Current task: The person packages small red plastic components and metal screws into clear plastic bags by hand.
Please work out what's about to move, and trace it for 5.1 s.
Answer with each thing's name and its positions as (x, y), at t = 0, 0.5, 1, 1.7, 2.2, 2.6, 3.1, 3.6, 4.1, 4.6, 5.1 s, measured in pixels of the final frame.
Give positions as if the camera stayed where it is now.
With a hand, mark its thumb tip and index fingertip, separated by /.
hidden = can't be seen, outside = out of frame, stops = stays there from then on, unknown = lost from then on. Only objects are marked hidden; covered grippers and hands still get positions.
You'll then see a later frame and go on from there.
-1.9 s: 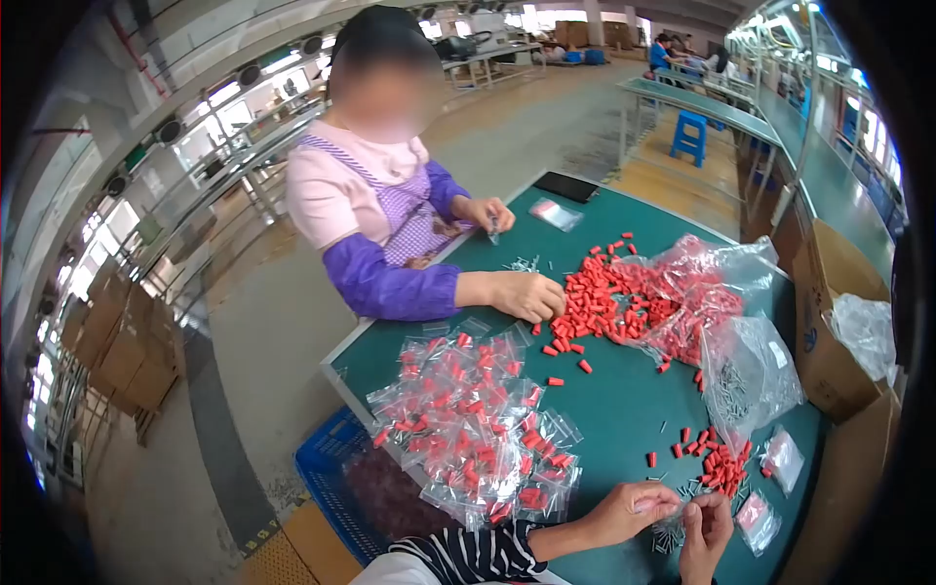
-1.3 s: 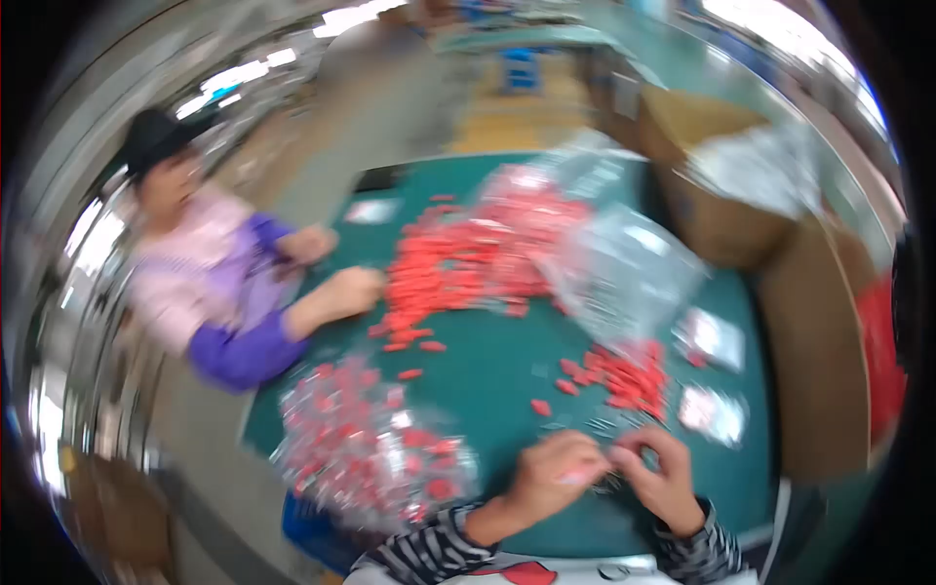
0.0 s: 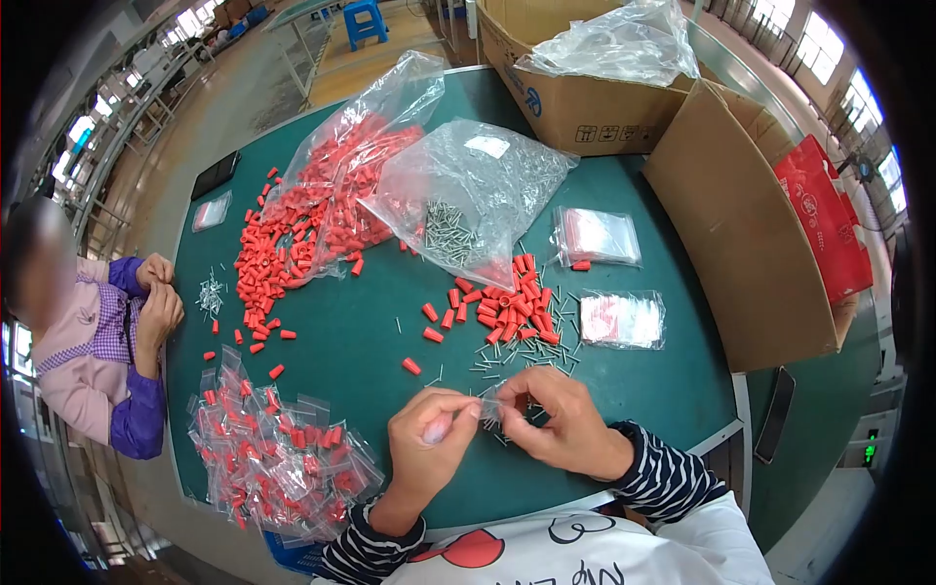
small bundle of empty zip bags: (437, 429) (460, 455) (471, 465) (457, 472) (450, 459) (449, 449) (463, 443) (466, 426) (446, 425) (450, 431) (431, 439)
small clear zip bag: (488, 408) (501, 409) (522, 435) (493, 452) (480, 439) (484, 430) (489, 425) (484, 408) (471, 409) (472, 418) (461, 415)
left hand: (473, 408)/(471, 406) (490, 430)/(487, 423) (506, 463)/(501, 429) (504, 473)/(489, 433) (494, 461)/(476, 419) (490, 450)/(470, 412) (493, 442)/(470, 414) (492, 433)/(469, 403) (482, 429)/(455, 396) (482, 432)/(457, 397) (479, 432)/(449, 395)
right hand: (504, 416)/(503, 402) (513, 434)/(503, 417) (541, 457)/(532, 446) (532, 387)/(551, 379) (531, 383)/(534, 370) (495, 431)/(496, 421) (495, 344)/(476, 326) (496, 335)/(487, 334) (490, 353)/(477, 344) (481, 438)/(467, 426) (482, 409)/(461, 390)

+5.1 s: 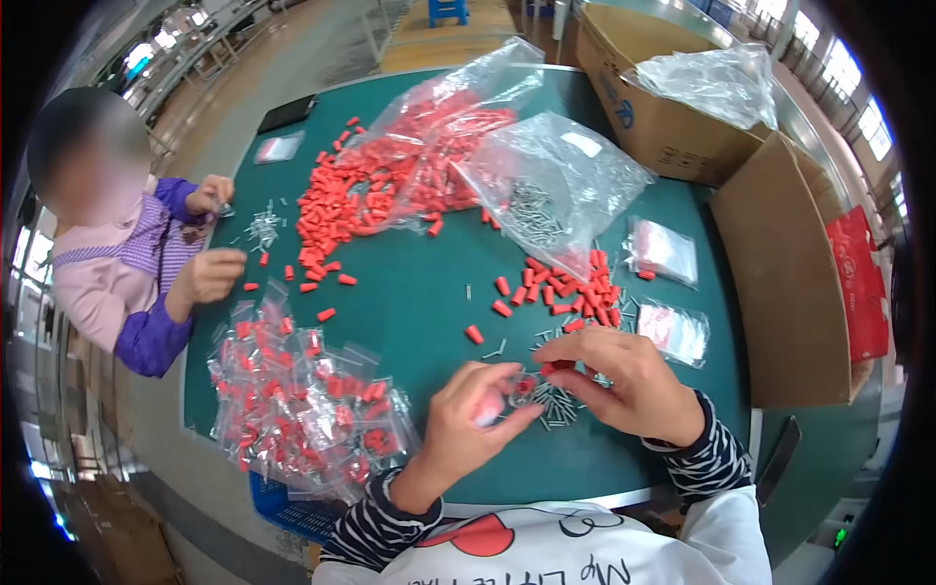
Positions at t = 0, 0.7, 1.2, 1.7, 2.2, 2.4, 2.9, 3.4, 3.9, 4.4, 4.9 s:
pile of filled zip bags: (304, 398) (304, 398) (304, 398) (304, 398) (304, 398) (298, 401) (229, 412) (257, 435) (227, 522) stops
small clear zip bag: (522, 389) (520, 381) (515, 380) (510, 369) hidden hidden hidden hidden hidden hidden hidden
left hand: (534, 409)/(517, 366) (508, 400)/(503, 365) (503, 387)/(495, 378) (506, 383)/(491, 370) (596, 468)/(593, 450) (600, 474)/(589, 461) (642, 435)/(639, 424) (657, 426)/(652, 414) (658, 436)/(661, 422) (632, 440)/(629, 428) (610, 461)/(602, 453)
right hand: (558, 382)/(547, 358) (534, 391)/(528, 368) (531, 376)/(535, 370) (519, 348)/(526, 346) (417, 465)/(329, 390) (372, 471)/(286, 412) (238, 488)/(204, 452) (243, 440)/(225, 410) (195, 411)/(191, 389) (226, 521)/(204, 495) (275, 422)/(256, 377)

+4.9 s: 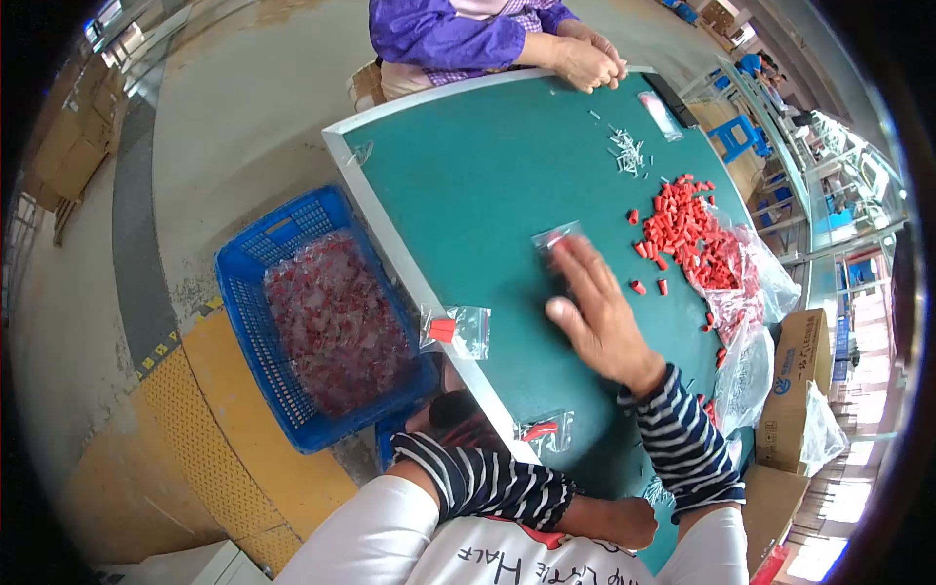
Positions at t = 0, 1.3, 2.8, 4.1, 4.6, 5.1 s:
small bundle of empty zip bags: hidden (687, 483) (711, 427) (679, 454) (678, 471) (679, 453)
left hand: (627, 544)/(625, 535) (717, 451)/(708, 455) (724, 420)/(720, 379) (682, 469)/(685, 464) (680, 482)/(689, 473) (686, 458)/(686, 459)
right hand: (546, 313)/(561, 249) (678, 487)/(679, 481) (492, 477)/(519, 412) (699, 483)/(706, 477) (697, 490)/(697, 482) (693, 486)/(695, 485)

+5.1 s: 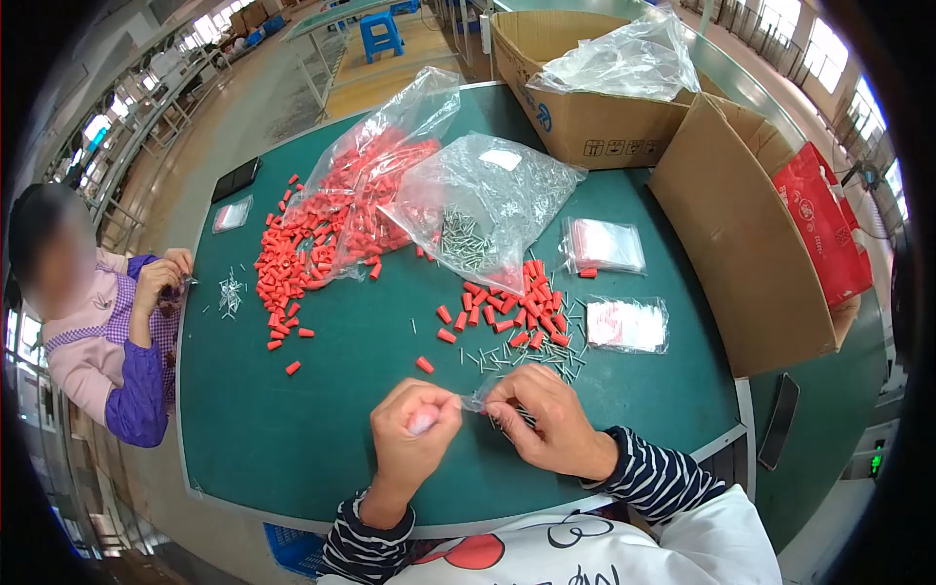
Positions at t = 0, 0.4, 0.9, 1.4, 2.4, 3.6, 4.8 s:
small bundle of empty zip bags: (423, 421) (436, 431) (457, 456) (438, 450) (443, 433) (447, 435) (440, 430)
small clear zip bag: (475, 401) (480, 403) (494, 436) (473, 430) (470, 416) (461, 424) (459, 422)
left hand: (453, 401)/(450, 405) (464, 411)/(459, 414) (493, 460)/(497, 413) (483, 443)/(467, 407) (485, 432)/(463, 397) (485, 435)/(463, 401) (472, 426)/(440, 413)
right hand: (492, 411)/(497, 405) (500, 424)/(481, 401) (513, 456)/(492, 444) (502, 365)/(496, 350) (480, 418)/(478, 413) (484, 316)/(477, 304) (469, 437)/(462, 414)

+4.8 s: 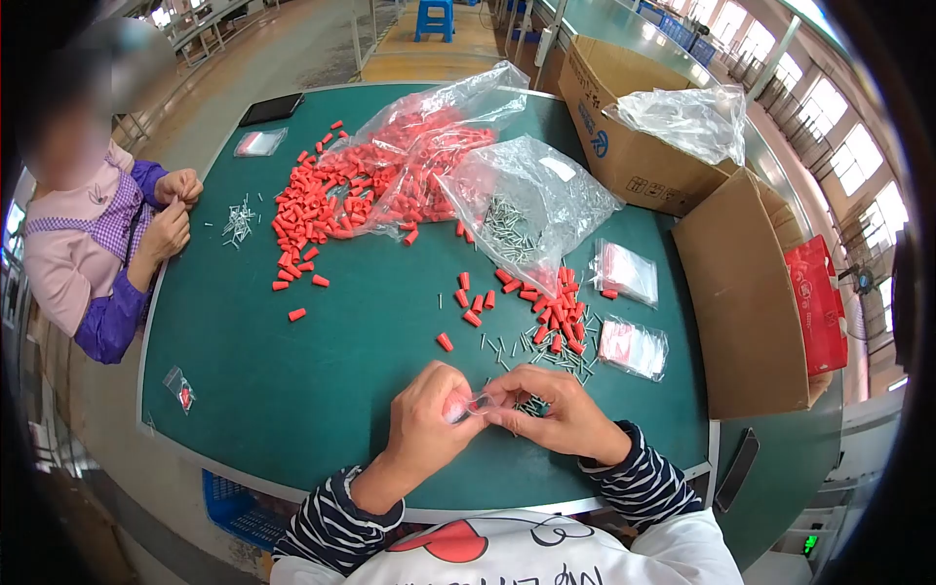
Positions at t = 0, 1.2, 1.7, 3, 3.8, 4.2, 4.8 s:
small bundle of empty zip bags: (455, 409) (437, 393) (436, 398) (430, 390) (440, 414) stops
small clear zip bag: (483, 404) (488, 383) (298, 393) stops
small clear zip bag: hidden hidden (446, 408) (489, 381) (490, 382) (500, 383) (489, 389)
left hand: (485, 412)/(462, 392) (475, 380)/(471, 368) (415, 345)/(453, 340) (474, 380)/(474, 359) (484, 402)/(473, 399) (482, 403)/(482, 394) (470, 398)/(467, 399)
right hand: (494, 420)/(489, 396) (512, 374)/(511, 372) (453, 371)/(447, 348) (506, 384)/(505, 382) (508, 403)/(507, 394) (506, 406)/(506, 397) (502, 415)/(490, 395)

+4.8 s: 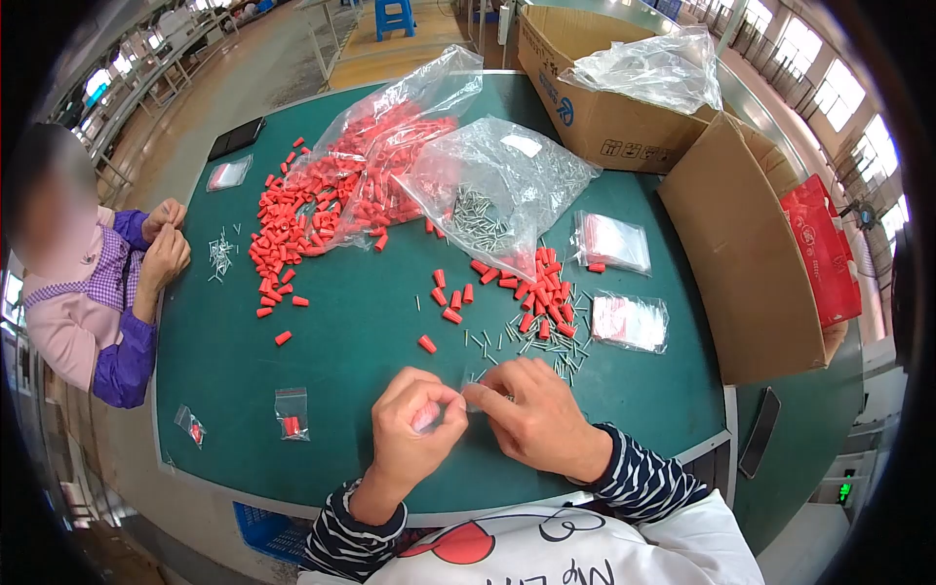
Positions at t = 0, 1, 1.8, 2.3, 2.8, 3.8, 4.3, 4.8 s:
small bundle of empty zip bags: (426, 417) (438, 422) (422, 405) (424, 402) (421, 397) (423, 398) (419, 391) (410, 409)
small clear zip bag: (472, 389) (472, 414) (455, 389) (455, 389) (453, 388) (453, 384) (450, 382) (466, 384)
left hand: (455, 400)/(450, 402) (490, 429)/(465, 396) (470, 413)/(444, 375) (470, 405)/(444, 372) (468, 402)/(440, 370) (468, 402)/(438, 368) (468, 394)/(431, 369) (457, 393)/(446, 382)
right hand: (490, 414)/(472, 395) (498, 351)/(496, 333) (487, 358)/(486, 342) (478, 350)/(470, 329) (476, 313)/(463, 306) (492, 335)/(480, 323) (479, 390)/(468, 361) (480, 390)/(476, 380)

